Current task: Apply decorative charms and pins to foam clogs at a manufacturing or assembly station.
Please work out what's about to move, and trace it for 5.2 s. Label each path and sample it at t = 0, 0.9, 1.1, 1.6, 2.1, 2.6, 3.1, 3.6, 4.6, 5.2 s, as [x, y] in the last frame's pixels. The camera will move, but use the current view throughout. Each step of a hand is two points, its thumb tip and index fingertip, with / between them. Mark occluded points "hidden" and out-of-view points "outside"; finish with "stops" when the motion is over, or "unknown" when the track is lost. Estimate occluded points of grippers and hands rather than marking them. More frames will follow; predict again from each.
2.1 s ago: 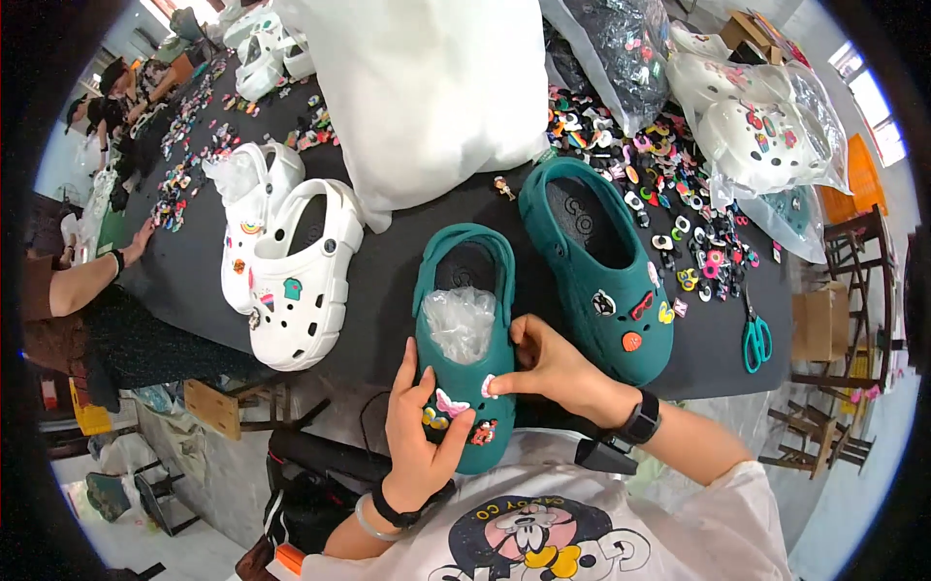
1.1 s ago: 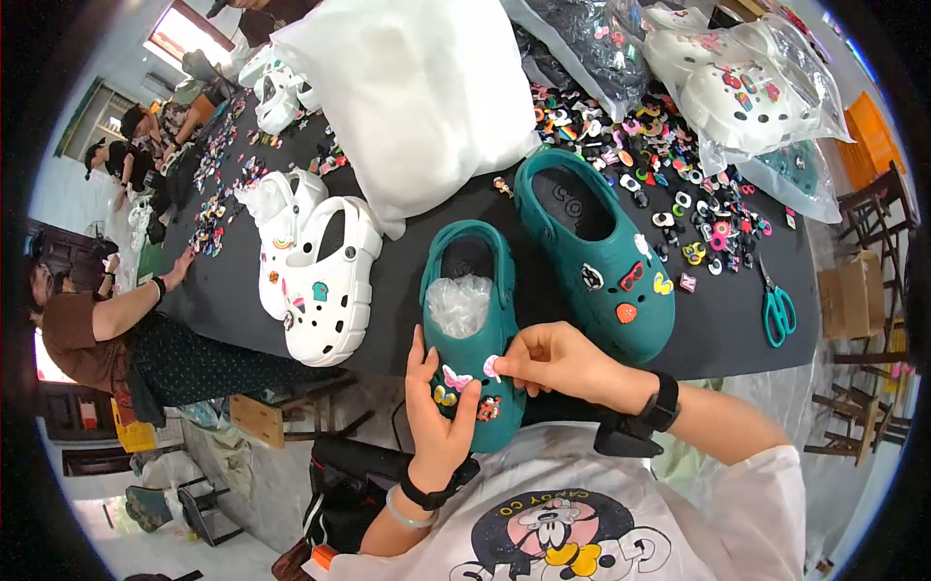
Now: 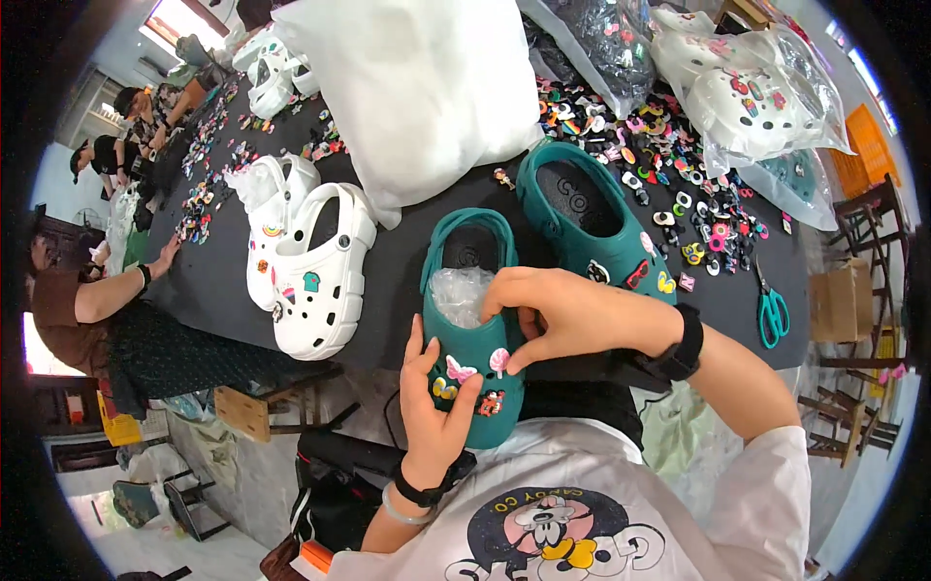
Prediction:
red cartoon character charm: [490, 402] [487, 403] [488, 401] hidden hidden hidden [420, 342] [438, 341] [507, 317] [456, 313]
left hand: [470, 380]/[435, 344] [478, 409]/[443, 399] [501, 401]/[474, 404] [481, 395]/[469, 397] [494, 394]/[479, 399] [430, 382]/[440, 384] [422, 351]/[415, 341] [444, 362]/[432, 344] [473, 407]/[429, 381] [435, 387]/[428, 383]
right hand: [514, 372]/[489, 322] [509, 375]/[469, 324] [511, 369]/[463, 319] [507, 373]/[463, 311] [513, 368]/[469, 306] [509, 367]/[482, 310] [516, 367]/[487, 314] [518, 368]/[490, 315] [501, 336]/[507, 320] [454, 329]/[465, 318]

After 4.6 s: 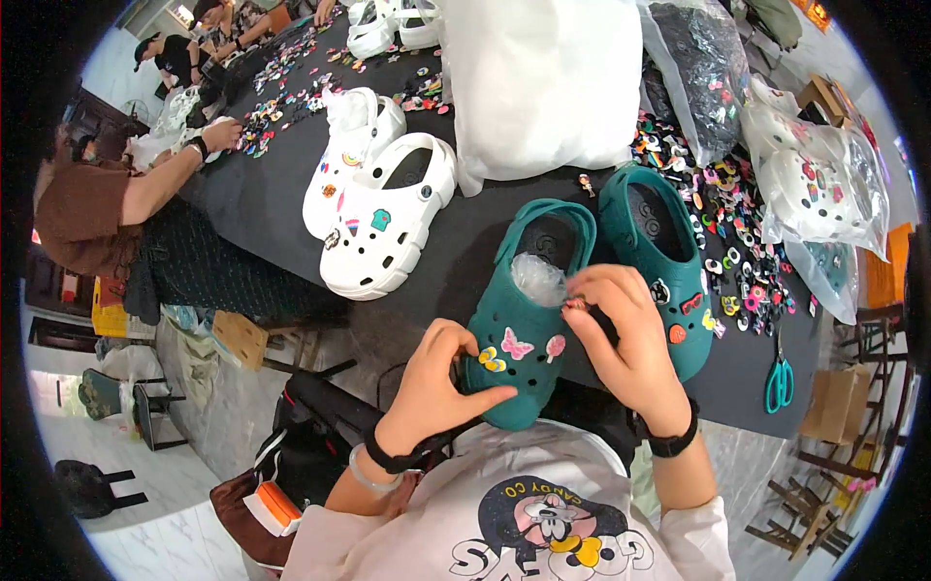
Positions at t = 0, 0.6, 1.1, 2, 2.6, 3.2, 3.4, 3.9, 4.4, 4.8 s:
red cartoon character charm: [576, 305] [525, 289] [534, 292] [546, 288] [541, 290] [534, 292] [539, 287] [595, 330] [534, 394] [516, 385]
yellow flip-flop charm: [492, 359] [485, 354] [481, 351] [491, 304] [493, 309] stops
left hand: [504, 386]/[472, 349] [470, 358]/[466, 352] [476, 359]/[471, 355] [494, 313]/[479, 314] [482, 326]/[481, 317] [493, 366]/[498, 327] [485, 359]/[493, 324] [502, 360]/[510, 327] [467, 360]/[472, 347] [511, 396]/[501, 385]
right hand: [566, 321]/[575, 308] [521, 303]/[531, 297] [524, 305]/[537, 293] [534, 300]/[547, 294] [531, 302]/[543, 294] [526, 304]/[537, 294] [528, 301]/[539, 294] [584, 340]/[584, 333] [537, 405]/[551, 402] [525, 397]/[539, 394]

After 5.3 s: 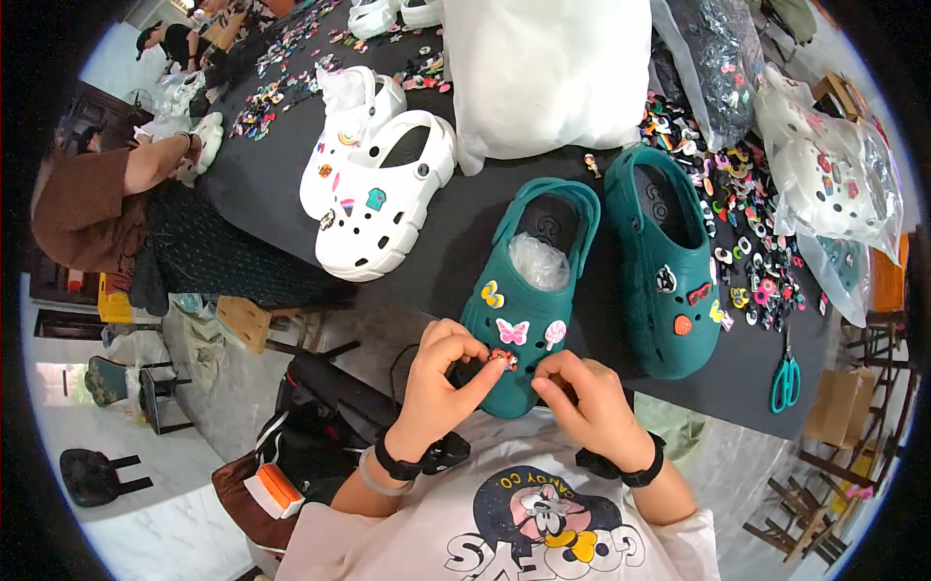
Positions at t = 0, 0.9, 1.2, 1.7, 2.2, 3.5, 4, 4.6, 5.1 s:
teal clog with plastic stuffing: [528, 298] [525, 292] [525, 293] [525, 292] [492, 240] stops
teal clog with sunglasses charm: [663, 261] [663, 261] [663, 261] [663, 261] [663, 261] [610, 321] stops
pink lollipop charm: [554, 333] [545, 337] [545, 336] [549, 325] [510, 258] stops
red cartoon character charm: [502, 359] [504, 362] [505, 361] [506, 354] [467, 289] stops
yellow flip-flop charm: [492, 295] [489, 298] [490, 297] [488, 290] [453, 229] stops
black-and-white charm: [666, 279] [666, 279] [666, 279] [666, 279] [666, 279] [571, 340] [568, 338] [561, 325] [547, 329]
pink lollipop charm: [713, 270] [713, 270] [713, 270] [713, 270] [713, 270] [647, 344] stops
yellow flip-flop charm: [716, 311] [716, 311] [716, 311] [716, 311] [716, 311] [636, 389] stops
left hand: [496, 364]/[483, 361] [491, 362]/[460, 309] [492, 363]/[462, 307] [515, 416]/[456, 301] [487, 358]/[427, 257] [564, 393]/[557, 332] [580, 348]/[561, 342] [559, 327]/[556, 336] [531, 317]/[558, 342]
right hand: [535, 384]/[544, 377] [530, 387]/[538, 382] [535, 387]/[542, 382] [540, 402]/[568, 328] [512, 356]/[535, 278] [625, 420]/[651, 363] [636, 408]/[651, 358] [638, 405]/[654, 351] [626, 349]/[653, 342]

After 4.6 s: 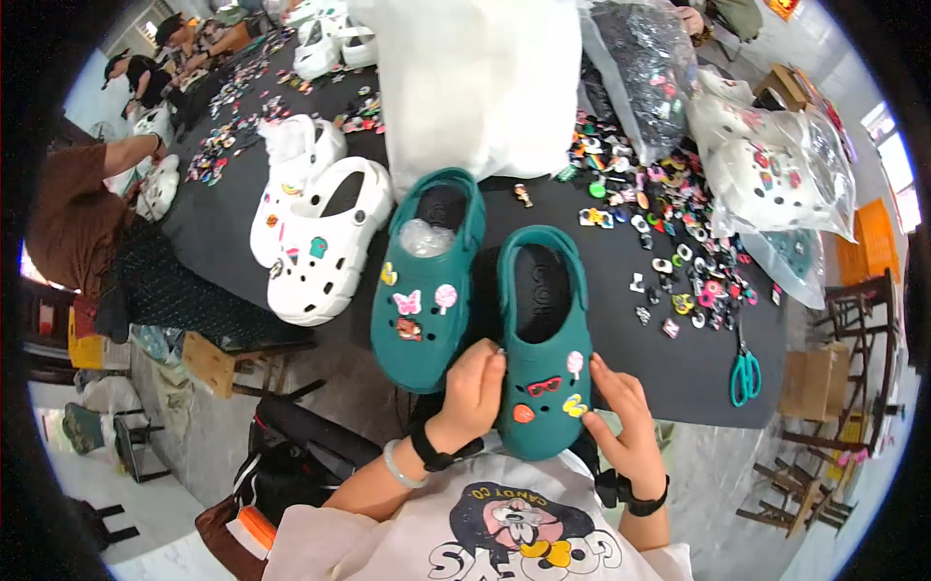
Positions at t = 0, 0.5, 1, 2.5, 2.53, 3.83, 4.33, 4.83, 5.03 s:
black-and-white charm: [500, 353] [488, 358] [497, 366] [531, 493] [531, 490] [597, 367] [598, 366] stops
pink lollipop charm: [575, 362] [580, 360] hidden [550, 457] [549, 455] [516, 385] [526, 389] [533, 381] [538, 380]
left hand: [498, 354]/[498, 363] [471, 348]/[500, 369] [481, 353]/[509, 378] [530, 519]/[553, 477] [529, 518]/[552, 477] [493, 385]/[495, 373] [495, 388]/[494, 377] [513, 382]/[519, 341] [516, 386]/[517, 353]
right hand: [587, 419]/[596, 367] [567, 369]/[594, 359] [586, 350]/[591, 357] [557, 436]/[522, 434] [554, 435]/[520, 435] [590, 367]/[599, 363] [586, 368]/[593, 365] [589, 367]/[597, 360] [593, 361]/[598, 354]

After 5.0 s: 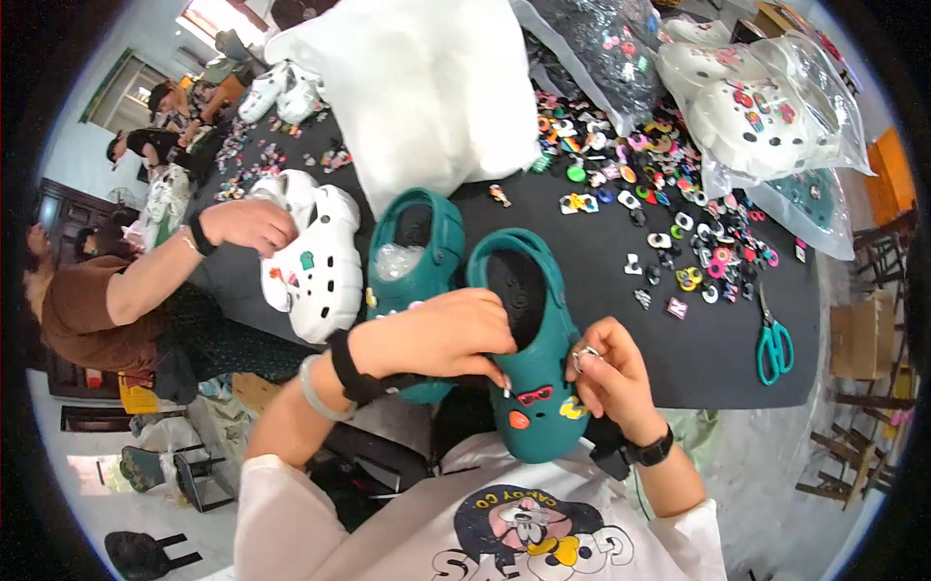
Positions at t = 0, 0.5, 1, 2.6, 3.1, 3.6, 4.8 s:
black-and-white charm: [586, 356] [617, 381] hidden [604, 350] hidden hidden [602, 405]
yellow flip-flop charm: [572, 408] [569, 409] [576, 398] [581, 355] [575, 359] [574, 350] [562, 349]
left hand: [501, 390]/[500, 357] [501, 396]/[514, 361] [555, 373]/[526, 351] [543, 367]/[515, 354] [549, 367]/[526, 361] [565, 373]/[537, 362] [518, 430]/[517, 412]
right hand: [584, 356]/[590, 348] [593, 395]/[600, 379] [556, 411]/[595, 397] [575, 365]/[577, 356] [569, 377]/[569, 363] [564, 369]/[591, 332] [608, 413]/[587, 383]

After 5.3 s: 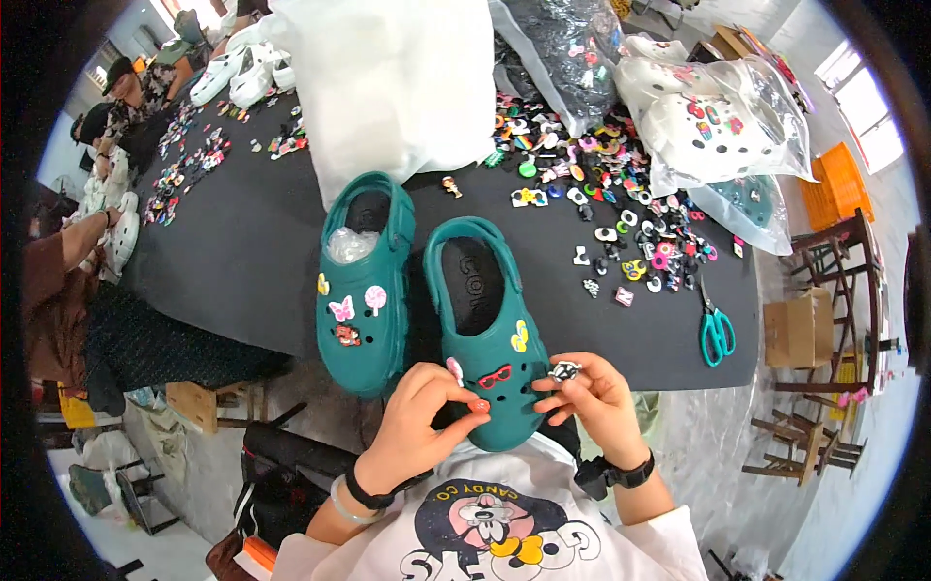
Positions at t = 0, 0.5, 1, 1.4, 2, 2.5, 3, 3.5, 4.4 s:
black-and-white charm: [564, 372] [587, 349] [626, 284] [603, 285] hidden hidden hidden hidden hidden
pink-and-white square charm: [624, 296] [624, 296] [624, 296] hidden hidden hidden hidden [641, 285] [601, 328]
left hand: [478, 417]/[472, 400] [462, 412]/[446, 386] [459, 411]/[441, 383] [463, 413]/[441, 386] [470, 407]/[449, 386] [466, 377]/[451, 360] [471, 388]/[452, 369] [464, 401]/[445, 379] [456, 408]/[437, 385]
right hand: [566, 380]/[551, 359] [589, 360]/[586, 343] [629, 297]/[631, 278] [614, 290]/[611, 278] [595, 273]/[596, 256] [596, 252]/[599, 243] [594, 239]/[602, 228] [635, 297]/[643, 299] [601, 336]/[609, 323]

